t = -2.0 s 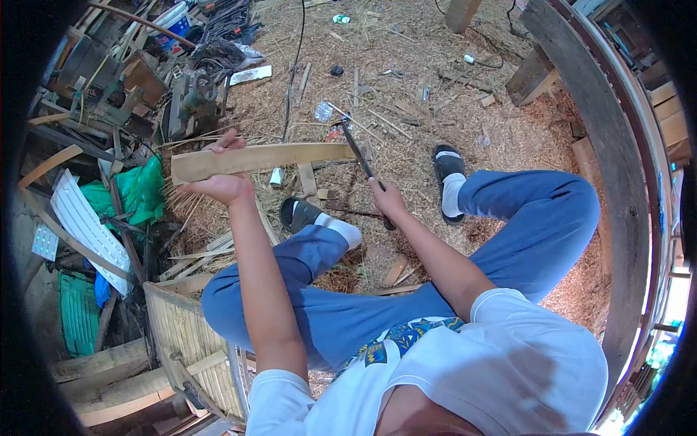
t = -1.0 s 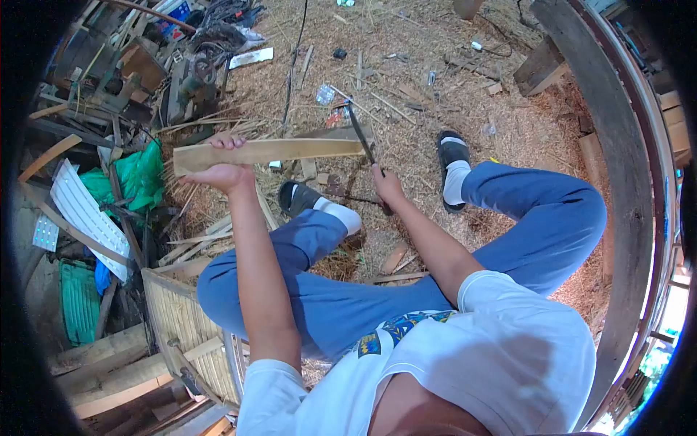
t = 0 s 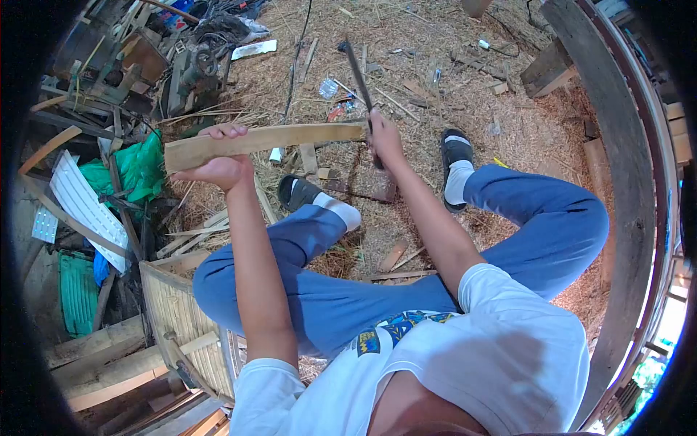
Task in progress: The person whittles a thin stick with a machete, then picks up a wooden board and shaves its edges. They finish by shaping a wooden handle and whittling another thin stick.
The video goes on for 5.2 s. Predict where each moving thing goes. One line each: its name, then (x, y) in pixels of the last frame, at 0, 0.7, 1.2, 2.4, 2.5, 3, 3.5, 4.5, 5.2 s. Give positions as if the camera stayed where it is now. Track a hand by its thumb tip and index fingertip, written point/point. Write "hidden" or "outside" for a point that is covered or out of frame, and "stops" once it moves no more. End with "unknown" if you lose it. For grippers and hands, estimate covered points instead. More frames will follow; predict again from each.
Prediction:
long pale wooden board: (266, 137) (266, 142) (266, 139) (253, 139) (253, 138) (256, 138) (260, 128) (253, 131) (255, 134)
black-handled machete: (364, 96) (361, 145) (373, 130) (366, 145) (367, 144) (368, 140) (369, 119) (365, 131) (386, 59)
left hand: (170, 189)/(216, 138) (169, 179)/(215, 133) (169, 195)/(199, 145) (170, 164)/(191, 147) (170, 160)/(190, 148) (170, 154)/(199, 139) (165, 140)/(198, 129) (164, 141)/(190, 139) (178, 131)/(190, 141)
right hand: (374, 111)/(372, 132) (368, 157)/(373, 171) (380, 133)/(374, 155) (371, 152)/(373, 172) (371, 152)/(373, 172) (374, 151)/(376, 172) (374, 131)/(377, 150) (372, 140)/(376, 159) (391, 82)/(381, 103)

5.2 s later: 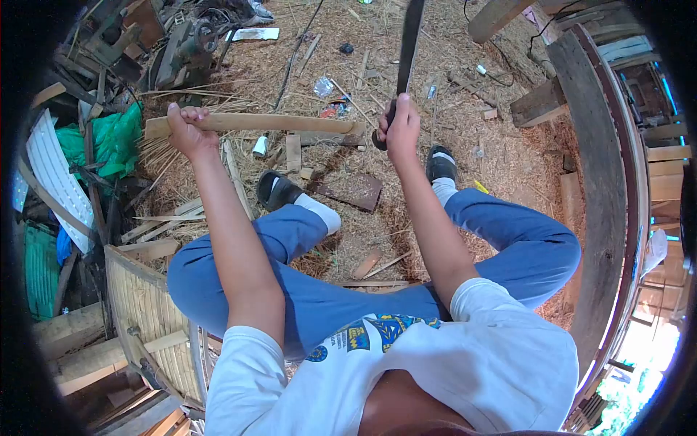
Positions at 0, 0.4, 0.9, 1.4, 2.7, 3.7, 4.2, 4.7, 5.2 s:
long pale wooden board: (254, 122) (250, 122) (254, 124) (251, 125) (263, 126) (243, 122) (268, 124) (257, 116) (255, 118)
black-handled machete: (404, 71) (358, 140) (372, 102) (358, 138) (414, 64) (351, 143) (363, 152) (355, 152) (351, 159)
left hand: (172, 103)/(182, 117) (178, 101)/(187, 115) (176, 107)/(184, 118) (178, 104)/(187, 117) (190, 109)/(197, 121) (177, 93)/(186, 108) (200, 80)/(205, 97) (188, 85)/(195, 105) (175, 87)/(184, 104)
right hand: (404, 94)/(390, 113) (364, 151)/(364, 173) (380, 118)/(377, 137) (363, 146)/(364, 169) (420, 86)/(398, 104) (358, 152)/(355, 168) (355, 172)/(362, 181) (348, 171)/(355, 178) (353, 192)/(358, 188)

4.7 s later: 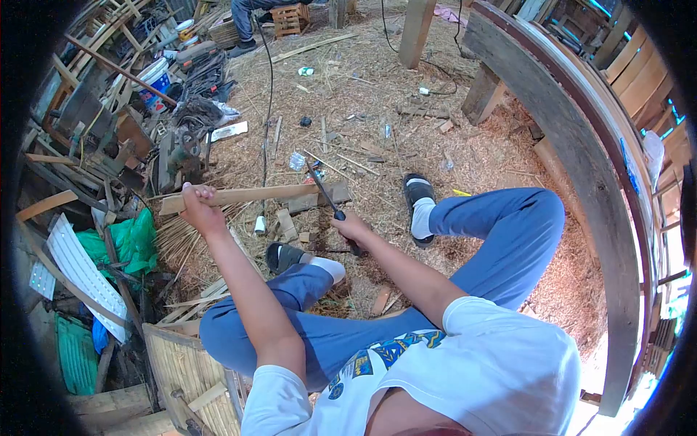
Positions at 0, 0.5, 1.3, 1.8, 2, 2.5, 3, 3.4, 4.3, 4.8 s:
long pale wooden board: (240, 195) (240, 198) (234, 209) (238, 208) (235, 210) (233, 209) (232, 207) (237, 207) stops
black-handled machete: (332, 205) (331, 212) (331, 213) (341, 201) (335, 208) (335, 132) (330, 206) (332, 136) (340, 132) (334, 195)
left hand: (187, 183)/(195, 196) (178, 186)/(187, 197) (172, 209)/(181, 217) (173, 207)/(182, 217) (174, 209)/(183, 218) (172, 209)/(182, 218) (175, 202)/(183, 210) (174, 205)/(182, 213) (175, 199)/(183, 209) (181, 200)/(189, 209)
right hand: (332, 222)/(340, 226) (341, 238)/(346, 234) (334, 225)/(344, 237) (341, 218)/(350, 225) (340, 227)/(350, 233) (329, 167)/(337, 175) (334, 228)/(337, 233) (327, 173)/(333, 181) (327, 163)/(333, 174) (335, 205)/(343, 208)

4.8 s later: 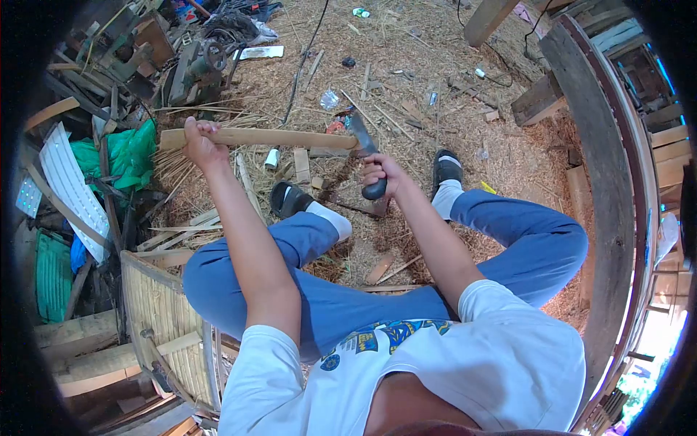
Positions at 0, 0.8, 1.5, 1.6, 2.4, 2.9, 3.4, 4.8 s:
long pale wooden board: (258, 136) (277, 137) (262, 129) (262, 130) (262, 143) (260, 151) (266, 150) (278, 136)
black-handled machete: (367, 149) (373, 159) (367, 146) (368, 147) (409, 190) (398, 227) (392, 219) (432, 161)
flat reddish-brown wood block: (353, 197) (353, 197) (353, 197) (353, 197) (353, 197) (353, 197) (369, 197) (388, 166)
left hand: (191, 117)/(199, 128) (212, 108)/(218, 122) (191, 112)/(199, 127) (193, 114)/(201, 127) (187, 107)/(193, 122) (183, 117)/(188, 131) (180, 114)/(186, 128) (198, 111)/(207, 126)
right hand: (365, 159)/(373, 166) (370, 182)/(377, 187) (359, 163)/(365, 168) (360, 159)/(366, 164) (416, 201)/(435, 220) (409, 234)/(431, 235) (412, 228)/(433, 226) (439, 172)/(451, 193)

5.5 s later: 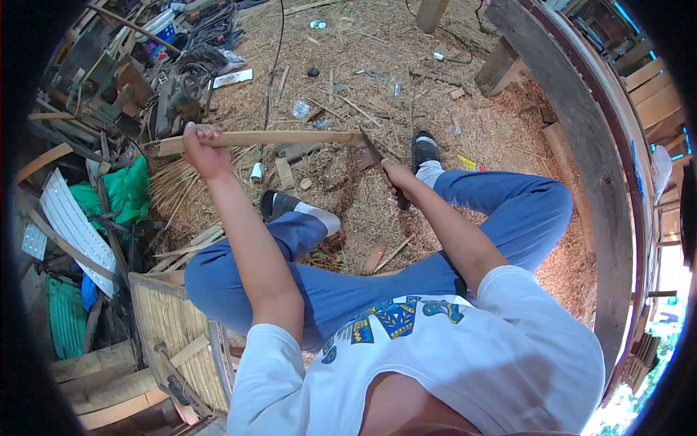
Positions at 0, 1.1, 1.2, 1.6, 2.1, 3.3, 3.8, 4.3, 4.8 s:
long pale wooden board: (259, 137) (268, 138) (271, 137) (273, 131) (277, 131) (302, 119) (294, 128) stops
black-handled machete: (381, 162) (371, 153) (374, 126) (367, 156) (379, 109) (396, 96) (376, 116) (368, 150) (397, 88)
left hand: (189, 123)/(197, 137) (201, 120)/(209, 131) (202, 119)/(209, 130) (212, 108)/(219, 120) (210, 109)/(218, 121) (236, 89)/(244, 105) (225, 105)/(233, 119) stops
right hand: (382, 161)/(389, 180) (376, 150)/(378, 171) (376, 135)/(380, 156) (371, 159)/(378, 173) (385, 121)/(385, 144) (396, 121)/(386, 137) (383, 125)/(380, 146) (370, 158)/(371, 180) (394, 111)/(385, 127)

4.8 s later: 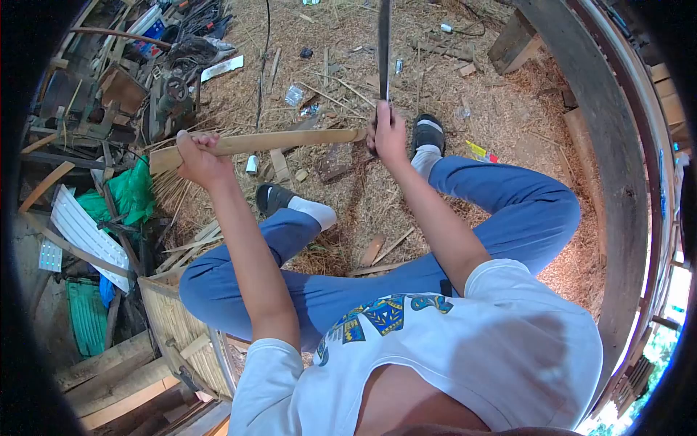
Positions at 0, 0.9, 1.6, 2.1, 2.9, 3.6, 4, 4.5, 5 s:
long pale wooden board: (256, 142) (259, 145) (258, 151) (259, 156) (258, 155) (255, 163) (258, 163) (251, 170) (239, 163)
black-handled machete: (383, 76) (375, 106) (384, 82) (368, 129) (368, 139) (368, 157) (391, 76) (365, 158) (400, 80)
left hand: (180, 131)/(192, 143) (178, 139)/(190, 151) (177, 148)/(188, 158) (177, 152)/(189, 162) (183, 145)/(193, 154) (182, 154)/(191, 165) (180, 157)/(190, 166) (181, 165)/(190, 173) (169, 171)/(177, 180)
right hand: (380, 105)/(372, 122) (374, 133)/(372, 145) (377, 116)/(372, 137) (372, 132)/(372, 155) (365, 150)/(371, 156) (362, 176)/(367, 182) (373, 119)/(378, 130) (364, 174)/(372, 184) (404, 98)/(386, 121)

